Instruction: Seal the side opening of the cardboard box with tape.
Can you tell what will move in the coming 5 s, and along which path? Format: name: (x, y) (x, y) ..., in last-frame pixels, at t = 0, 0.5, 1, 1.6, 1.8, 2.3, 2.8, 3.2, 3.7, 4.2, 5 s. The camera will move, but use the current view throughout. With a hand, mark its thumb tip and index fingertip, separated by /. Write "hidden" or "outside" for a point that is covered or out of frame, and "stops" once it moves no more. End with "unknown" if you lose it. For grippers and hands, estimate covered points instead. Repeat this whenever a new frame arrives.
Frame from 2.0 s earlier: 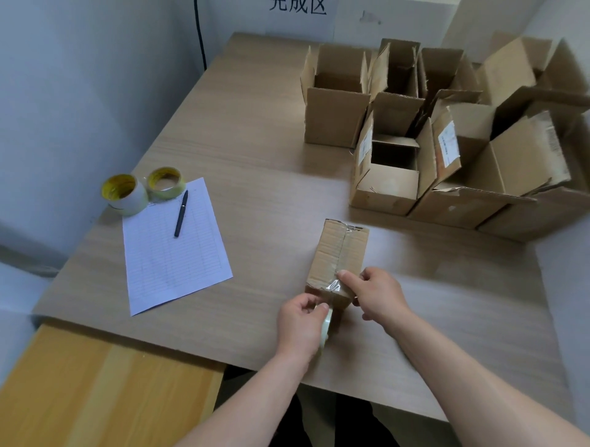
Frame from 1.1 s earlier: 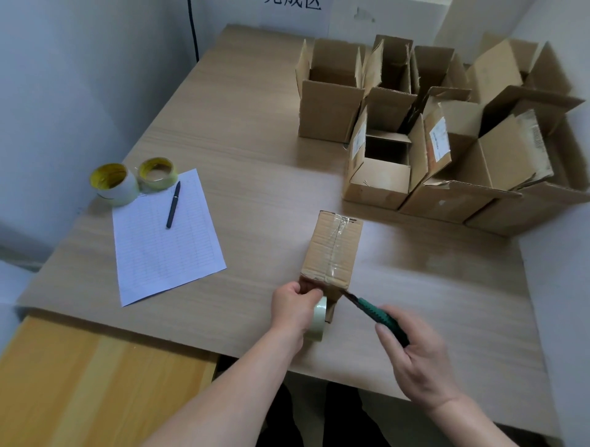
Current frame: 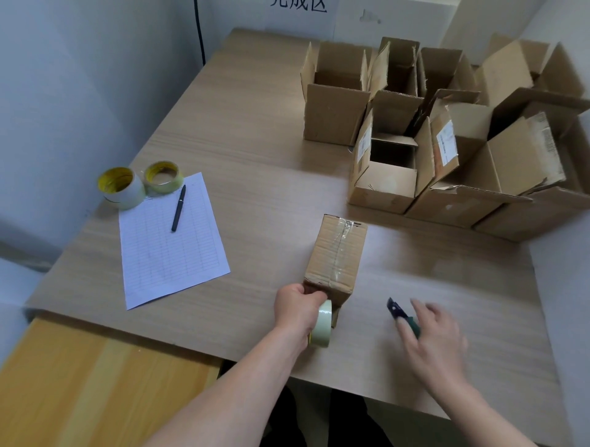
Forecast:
small narrow cardboard box: (336, 258) (334, 251) (337, 256) (337, 256) (337, 256) (337, 256) (337, 256) (337, 256) (337, 256) (338, 254) (319, 264)
clear tape roll with yellow core: (320, 323) (315, 334) (310, 336) (352, 366) (357, 364) (370, 362) (381, 311) (375, 292) (367, 290) (360, 283) (385, 267)
green utility knife: (407, 322) (429, 344) stops
left hand: (325, 297)/(325, 297) (322, 301)/(319, 306) (308, 310)/(312, 315) (314, 316)/(325, 317) (298, 303)/(318, 317) (350, 326)/(340, 336) (316, 280)/(314, 305) (307, 267)/(296, 287) (306, 268)/(294, 287) (326, 288)/(352, 236) (366, 291)/(371, 247)
right hand: (402, 320)/(410, 304) (324, 286)/(331, 276) (329, 322)/(331, 288) (336, 324)/(331, 337) (335, 320)/(332, 335) (347, 326)/(351, 346) (363, 316)/(365, 291) (357, 281)/(368, 271) (350, 282)/(361, 253) (342, 280)/(345, 247) (375, 276)/(379, 268)

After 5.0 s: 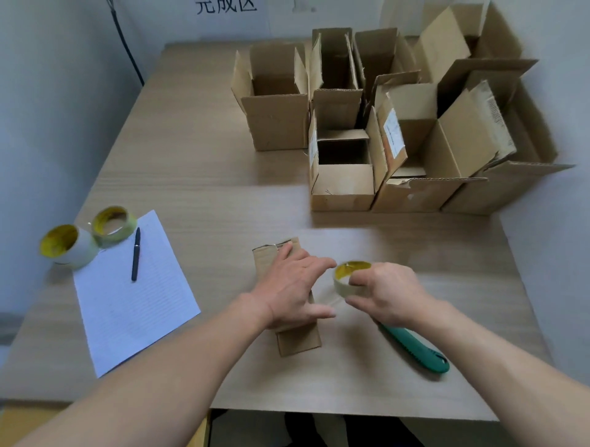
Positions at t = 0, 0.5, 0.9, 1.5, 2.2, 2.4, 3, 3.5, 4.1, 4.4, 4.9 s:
small narrow cardboard box: (284, 290) (287, 295) (288, 296) (290, 297) (289, 296) (288, 295) (289, 293) (287, 292) (292, 291) (293, 282) (296, 284)
clear tape roll with yellow core: (353, 278) (352, 272) (353, 268) (353, 267) (349, 271) (342, 280) (355, 265) (366, 252) (333, 288) (345, 287) (372, 275)
green utility knife: (416, 348) (416, 348) (394, 342) (356, 337) hidden hidden hidden (419, 342) stops
left hand: (336, 310)/(335, 260) (333, 283)/(338, 278) (337, 284)/(338, 280) (338, 283)/(339, 279) (340, 281)/(342, 273) (334, 279)/(340, 265) (330, 304)/(329, 270) (318, 278)/(334, 258) (311, 295)/(295, 269) (303, 296)/(283, 259) (281, 292)/(300, 258)
right hand: (344, 291)/(348, 279) (378, 309)/(389, 278) (395, 355)/(386, 345) (357, 347)/(349, 330) (343, 294)/(348, 262) (334, 289)/(332, 269) (338, 289)/(332, 287) (369, 259)/(371, 263) (334, 277)/(333, 278) (349, 272)/(351, 274) (372, 270)/(375, 274)

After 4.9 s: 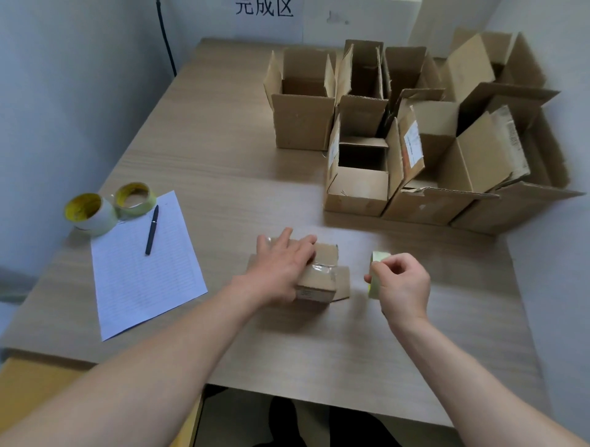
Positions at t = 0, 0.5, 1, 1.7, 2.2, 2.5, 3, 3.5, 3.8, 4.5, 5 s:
small narrow cardboard box: (304, 274) (291, 262) (287, 249) (287, 249) (287, 249) (287, 249) (285, 248) (287, 258) stops
clear tape roll with yellow core: (378, 274) (354, 295) (342, 323) (349, 267) (338, 264) (338, 259) (340, 264) (346, 246) (352, 250) stops
green utility knife: (417, 339) (417, 339) (417, 339) (417, 339) (417, 339) (417, 339) (417, 339) (417, 339) (399, 324) (335, 308) (332, 305)
left hand: (289, 280)/(310, 250) (299, 284)/(303, 258) (321, 294)/(318, 301) (276, 275)/(280, 291) (272, 276)/(275, 293) (280, 274)/(231, 254) (317, 272)/(319, 253) (333, 262)/(341, 259) (331, 262)/(339, 261) (335, 266)/(339, 262) (336, 264)/(341, 261)
right hand: (378, 269)/(381, 272) (360, 286)/(362, 288) (337, 306)/(337, 308) (325, 252)/(337, 242) (314, 253)/(331, 243) (312, 253)/(326, 241) (332, 272)/(341, 270) (339, 265)/(352, 263) (396, 340)/(406, 312) (330, 312)/(328, 309) (327, 310)/(325, 304)

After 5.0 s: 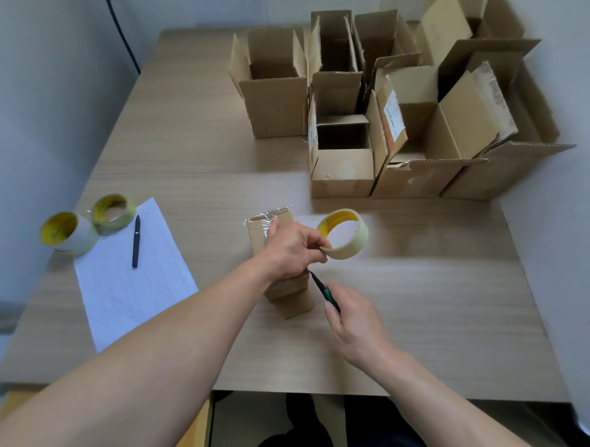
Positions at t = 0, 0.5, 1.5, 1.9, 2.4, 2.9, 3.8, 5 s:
clear tape roll with yellow core: (342, 234) (342, 233) hidden hidden (363, 289) (371, 306) (353, 302) (353, 302)
green utility knife: (328, 295) (385, 297) (403, 314) stops
left hand: (328, 252)/(332, 248) (328, 248)/(333, 243) (307, 274)/(307, 245) (304, 273)/(307, 247) (309, 267)/(311, 247) (298, 249)/(292, 233) (267, 243)/(237, 234) (272, 227)/(244, 215)
right hand: (325, 300)/(322, 295) (383, 306)/(388, 285) (326, 263)/(324, 264) (327, 252)/(328, 253) (357, 315)/(360, 311) (373, 349)/(344, 312) (300, 246)/(283, 241) (280, 223)/(286, 230)

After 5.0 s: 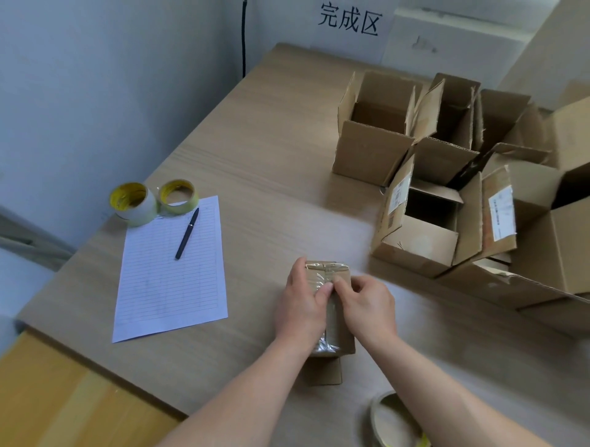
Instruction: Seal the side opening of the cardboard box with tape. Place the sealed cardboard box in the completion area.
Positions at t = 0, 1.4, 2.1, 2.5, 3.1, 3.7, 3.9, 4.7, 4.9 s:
small narrow cardboard box: (329, 312) (327, 311) (313, 298) (322, 247) (351, 194) (383, 177) (377, 181) hidden hidden
left hand: (327, 279)/(302, 254) (332, 295)/(302, 261) (295, 254)/(306, 270) (288, 212)/(297, 237) (332, 214)/(328, 207) (350, 204)/(339, 192) (320, 224)/(310, 207) outside outside
right hand: (338, 279)/(340, 288) (347, 324)/(339, 302) (332, 315)/(324, 276) (376, 226)/(353, 244) (360, 217)/(352, 186) (380, 218)/(373, 204) (356, 236)/(351, 215) outside/(53, 435) outside

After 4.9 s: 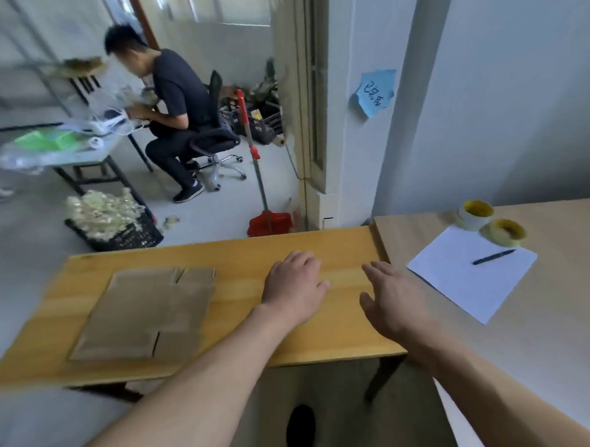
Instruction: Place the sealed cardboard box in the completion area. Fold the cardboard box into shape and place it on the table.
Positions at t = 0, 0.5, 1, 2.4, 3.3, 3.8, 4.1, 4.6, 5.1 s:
cardboard box with torn corrugated flap: (146, 313) (146, 313) (146, 313) (139, 293) (264, 293) (262, 292) (265, 291) (382, 297) (532, 414)
left hand: (327, 276)/(319, 254) (186, 324)/(180, 303) (97, 337)/(100, 321) (74, 312)/(81, 295) (243, 249)/(237, 255) (242, 261)/(238, 259) (240, 251)/(247, 244) (360, 243)/(359, 247) (535, 347)/(529, 354)
right hand: (363, 286)/(365, 260) (226, 320)/(224, 288) (143, 337)/(148, 310) (157, 294)/(165, 280) (286, 283)/(298, 283) (277, 285)/(306, 267) (285, 286)/(305, 256) (429, 303)/(461, 282) outside

